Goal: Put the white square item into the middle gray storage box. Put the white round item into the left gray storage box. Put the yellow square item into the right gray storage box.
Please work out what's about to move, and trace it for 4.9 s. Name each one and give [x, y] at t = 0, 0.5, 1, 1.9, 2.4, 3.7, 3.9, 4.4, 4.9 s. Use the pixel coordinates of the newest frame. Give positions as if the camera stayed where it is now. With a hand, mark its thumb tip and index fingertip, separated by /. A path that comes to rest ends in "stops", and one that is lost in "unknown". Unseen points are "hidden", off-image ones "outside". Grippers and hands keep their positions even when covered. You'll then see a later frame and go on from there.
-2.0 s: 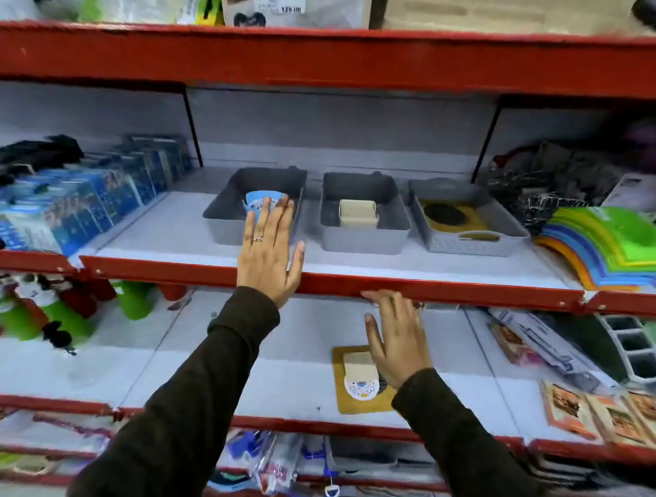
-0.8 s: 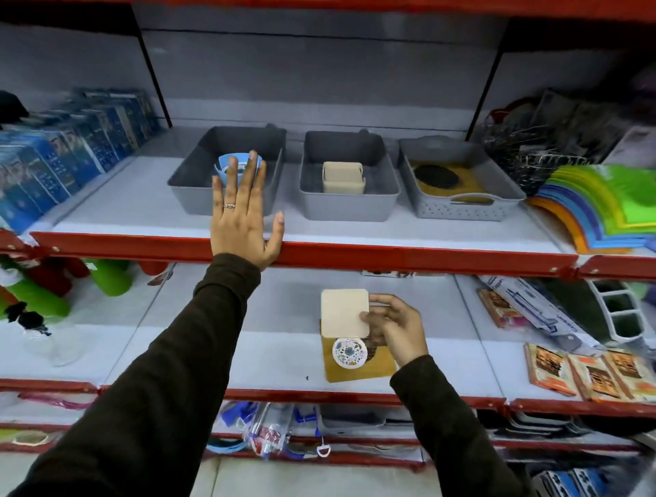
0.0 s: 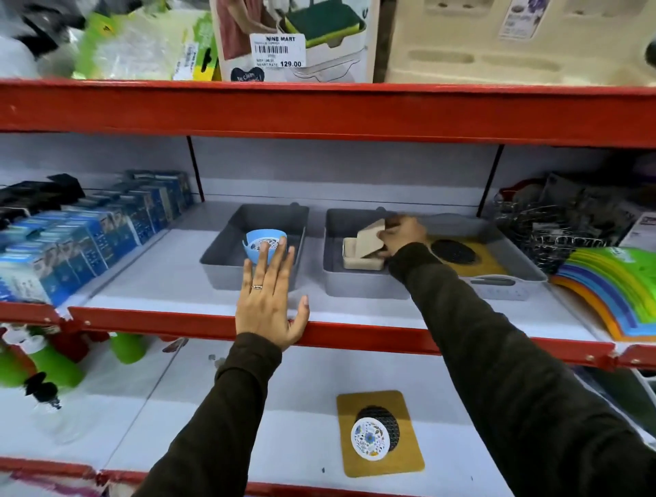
white round perforated disc: [370, 439] [370, 439] [366, 435] [297, 221] [265, 244] stops
yellow square with black mesh circle: [378, 431] [378, 431] [378, 431] [378, 431] [378, 431] [393, 431] [406, 396] [484, 242] [473, 255]
left hand: [301, 294]/[283, 244] [298, 292]/[282, 244] [298, 292]/[281, 246] [299, 294]/[272, 245] [299, 296]/[274, 250] [348, 463]/[351, 449] [355, 433]/[357, 422] [447, 288]/[441, 255] [445, 254]/[454, 249]
right hand: [378, 234]/[385, 225] [384, 259]/[386, 265] [360, 456]/[386, 428] [315, 227]/[316, 219] [306, 232]/[302, 227] [446, 487]/[444, 455] [470, 454]/[470, 425] [556, 284]/[559, 263] [533, 267]/[522, 262]

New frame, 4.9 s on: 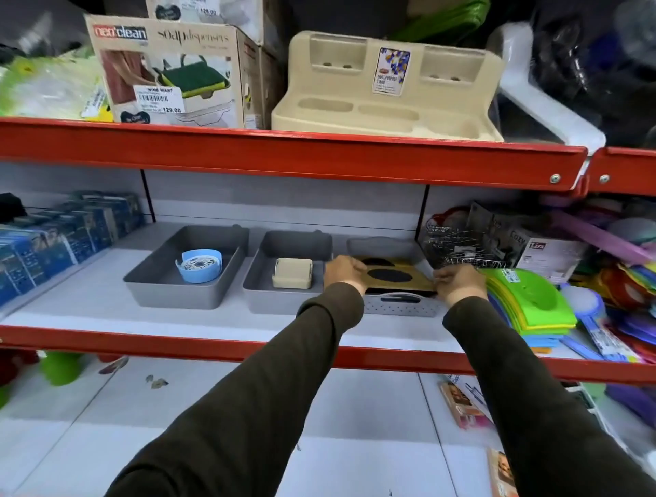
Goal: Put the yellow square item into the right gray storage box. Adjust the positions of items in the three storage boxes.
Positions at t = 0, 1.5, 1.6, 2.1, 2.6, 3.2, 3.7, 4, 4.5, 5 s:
yellow square with black mesh circle: [391, 275] [387, 284] [387, 284] [387, 284] [387, 284] [387, 284] [388, 281] [387, 277] [385, 268] [382, 288]
left hand: [355, 274]/[365, 269] [173, 254]/[183, 253] [172, 245]/[183, 256] [188, 240]/[192, 245] [281, 265]/[280, 271] [281, 259]/[284, 264] [383, 290]/[374, 273] [383, 291]/[373, 282] [385, 276]/[373, 260] [330, 271]/[318, 286]
right hand: [438, 286]/[430, 282] [200, 252]/[201, 246] [198, 244]/[192, 247] [220, 231]/[224, 225] [292, 266]/[294, 271] [301, 262]/[299, 258] [391, 300]/[385, 284] [397, 300]/[388, 279] [399, 282]/[390, 276] [370, 290]/[369, 306]

